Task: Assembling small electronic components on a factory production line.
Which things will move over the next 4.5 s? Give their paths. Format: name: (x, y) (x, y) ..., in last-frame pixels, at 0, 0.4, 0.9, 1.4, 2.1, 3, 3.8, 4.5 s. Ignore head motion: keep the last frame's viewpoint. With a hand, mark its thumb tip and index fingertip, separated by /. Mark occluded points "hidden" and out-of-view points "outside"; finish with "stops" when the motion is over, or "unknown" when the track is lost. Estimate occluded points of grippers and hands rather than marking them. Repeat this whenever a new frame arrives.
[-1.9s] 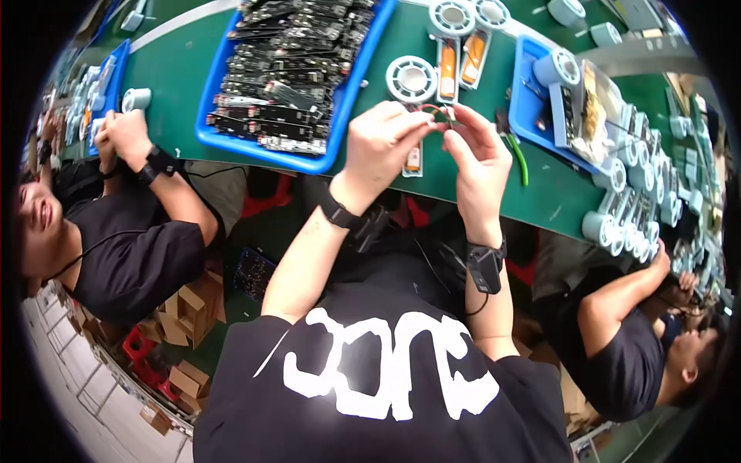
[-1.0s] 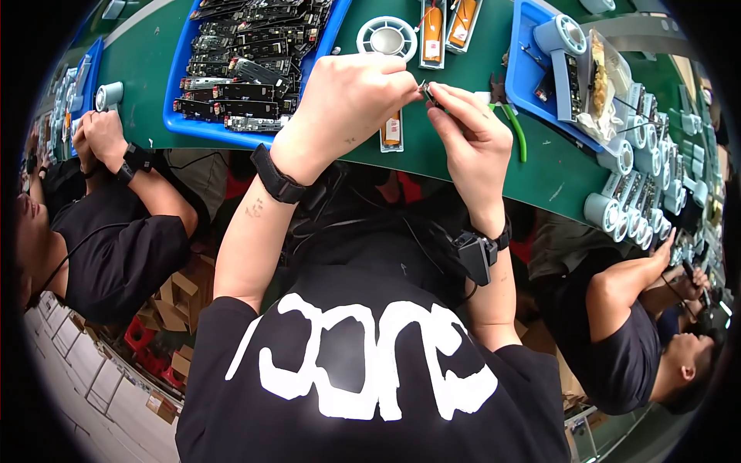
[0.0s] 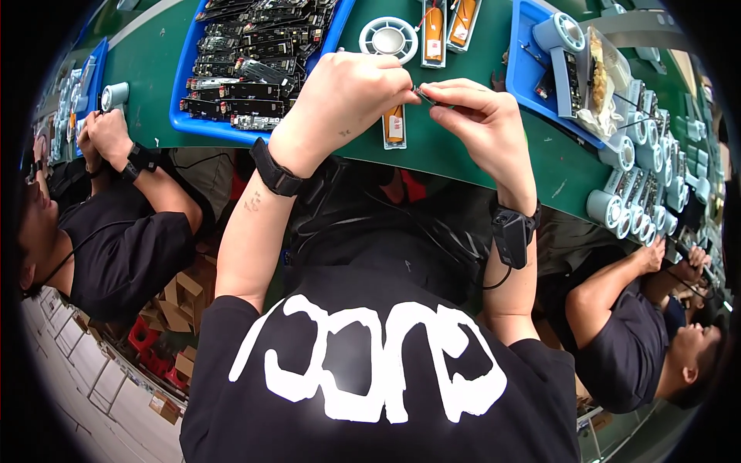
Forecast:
light blue handheld fan housing with battery: (391, 58) (391, 58) (391, 58) (391, 58) (391, 58) (391, 58) (385, 73) (381, 66)
narrow black circuit board: (442, 104) (434, 94) (432, 82) (439, 79) (420, 77) (435, 95) (442, 103) (432, 98)
left hand: (416, 100)/(394, 91) (408, 95)/(397, 78) (400, 90)/(397, 72) (395, 80)/(391, 70) (393, 87)/(389, 81) (397, 102)/(398, 74) (393, 125)/(394, 84) (381, 120)/(397, 90)
right hand: (435, 112)/(423, 88) (432, 102)/(423, 79) (430, 91)/(424, 68) (427, 90)/(427, 67) (414, 91)/(419, 69) (420, 100)/(423, 77) (414, 100)/(425, 73) (411, 95)/(418, 68)

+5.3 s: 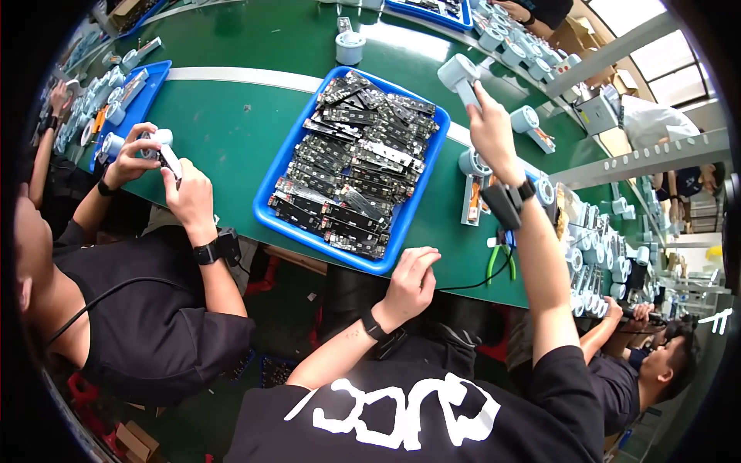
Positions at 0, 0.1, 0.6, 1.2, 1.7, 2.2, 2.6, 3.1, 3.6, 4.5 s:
light blue handheld fan housing with battery: (463, 83) (453, 57) (466, 59) (497, 83) stops
light blue handheld fan housing with battery: (531, 127) (531, 127) (531, 127) (555, 141) (477, 193) (446, 218) (447, 218) (444, 221) stops
narrow black circuit board: hidden hidden hidden hidden hidden hidden hidden (337, 224) (410, 341) (424, 362)
left hand: (428, 265)/(438, 255) (428, 262)/(438, 251) (435, 264)/(442, 247) (436, 264)/(442, 253) (438, 282)/(446, 274) (347, 224)/(347, 206) (339, 231)/(336, 218) (336, 231)/(340, 224) (410, 346)/(410, 321) (437, 344)/(442, 317)
right hand: (471, 106)/(478, 80) (460, 78)/(461, 57) (464, 81)/(472, 65) (548, 127)/(548, 121) (486, 169)/(493, 148) (434, 178)/(452, 167) (448, 204)/(470, 194) (431, 264)/(454, 247) (448, 245)/(452, 237) (450, 244)/(445, 235)

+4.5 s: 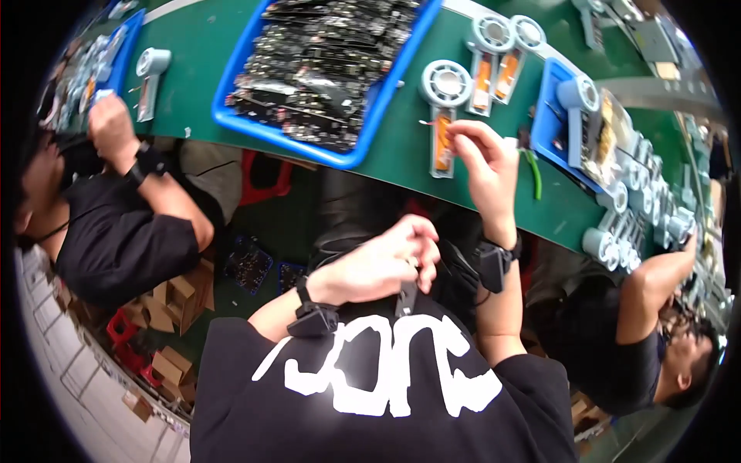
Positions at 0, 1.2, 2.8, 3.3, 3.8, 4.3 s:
narrow black circuit board: (408, 289) (420, 161) (423, 150) (428, 139) stops
left hand: (427, 270)/(443, 235) (422, 143)/(429, 113) (429, 135)/(430, 117) (433, 138)/(435, 118) (429, 140)/(438, 122) (429, 142)/(436, 124)
right hand: (465, 141)/(459, 130) (452, 132)/(453, 122) (440, 131)/(442, 124) (447, 130)/(448, 122) (448, 136)/(449, 127) (449, 140)/(449, 130)

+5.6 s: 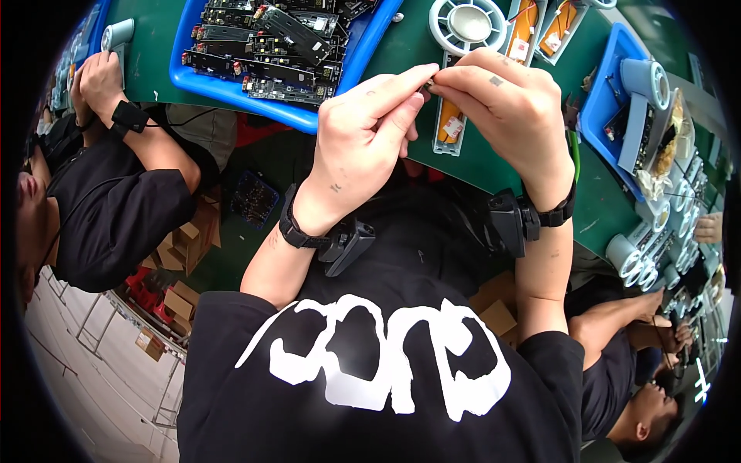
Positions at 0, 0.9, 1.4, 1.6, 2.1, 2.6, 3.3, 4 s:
narrow black circuit board: (420, 95) (424, 92) (466, 134) (497, 135) (523, 136) (515, 139) (510, 143) (507, 124)
left hand: (414, 97)/(434, 69) (429, 103)/(436, 68) (450, 135)/(459, 96) (439, 132)/(453, 89) (468, 111)/(482, 97) (481, 103)/(489, 97) (482, 97)/(488, 92) (486, 101)/(489, 97)
right hand: (442, 88)/(445, 76) (440, 88)/(443, 76) (448, 147)/(479, 89) (472, 139)/(505, 86) (517, 124)/(512, 78) (514, 127)/(498, 85) (507, 134)/(496, 90) (495, 134)/(505, 90)

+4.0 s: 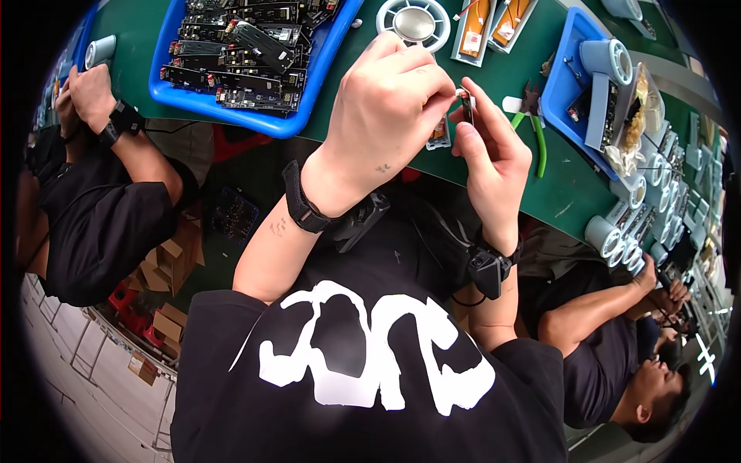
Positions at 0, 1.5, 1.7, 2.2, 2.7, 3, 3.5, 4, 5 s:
narrow black circuit board: (468, 116) (480, 107) (480, 107) (480, 107) (482, 97) (488, 103) (473, 109) (481, 106) (474, 105)
left hand: (444, 94)/(444, 89) (387, 104)/(379, 73) (397, 86)/(385, 60) (405, 72)/(396, 52) (416, 73)/(414, 62) (446, 84)/(445, 75) (447, 97)/(438, 87) (437, 91)/(437, 62) (444, 88)/(444, 82)
right hand: (456, 125)/(462, 82) (499, 207)/(507, 150) (417, 432)/(385, 454) (519, 394)/(525, 414) (480, 108)/(491, 74) (473, 109)/(475, 69) (470, 119)/(472, 78) (480, 110)/(476, 75) (468, 115)/(473, 78)

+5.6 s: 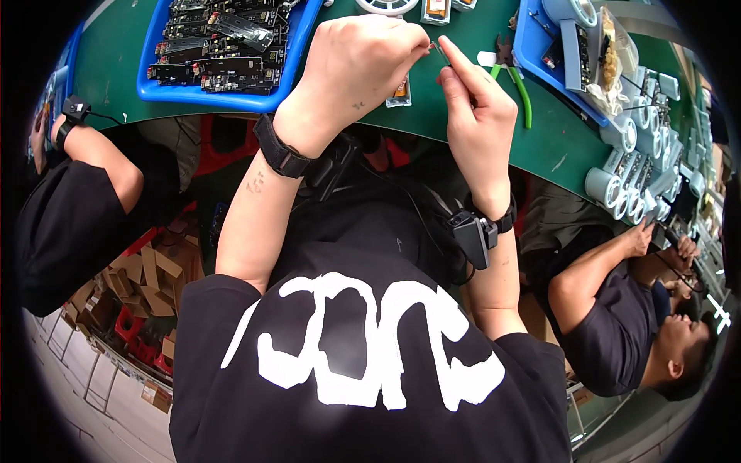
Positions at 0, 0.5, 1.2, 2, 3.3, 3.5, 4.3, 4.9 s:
light blue handheld fan housing with battery: (390, 9) (390, 9) (390, 9) (390, 9) (377, 16) (376, 14) (432, 53) hidden
narrow black circuit board: (446, 64) (446, 63) (443, 62) (422, 56) (405, 47) (397, 41) (415, 63) outside
left hand: (418, 51)/(415, 43) (425, 53)/(419, 43) (419, 53)/(426, 40) (400, 40)/(399, 23) (370, 54)/(380, 34) (368, 52)/(376, 27) (413, 33)/(405, 27) unknown
right hand: (443, 73)/(441, 39) (444, 75)/(440, 42) (444, 74)/(433, 41) (408, 61)/(415, 28) (394, 47)/(409, 15) (380, 60)/(410, 19) (500, 455)/(483, 457) outside

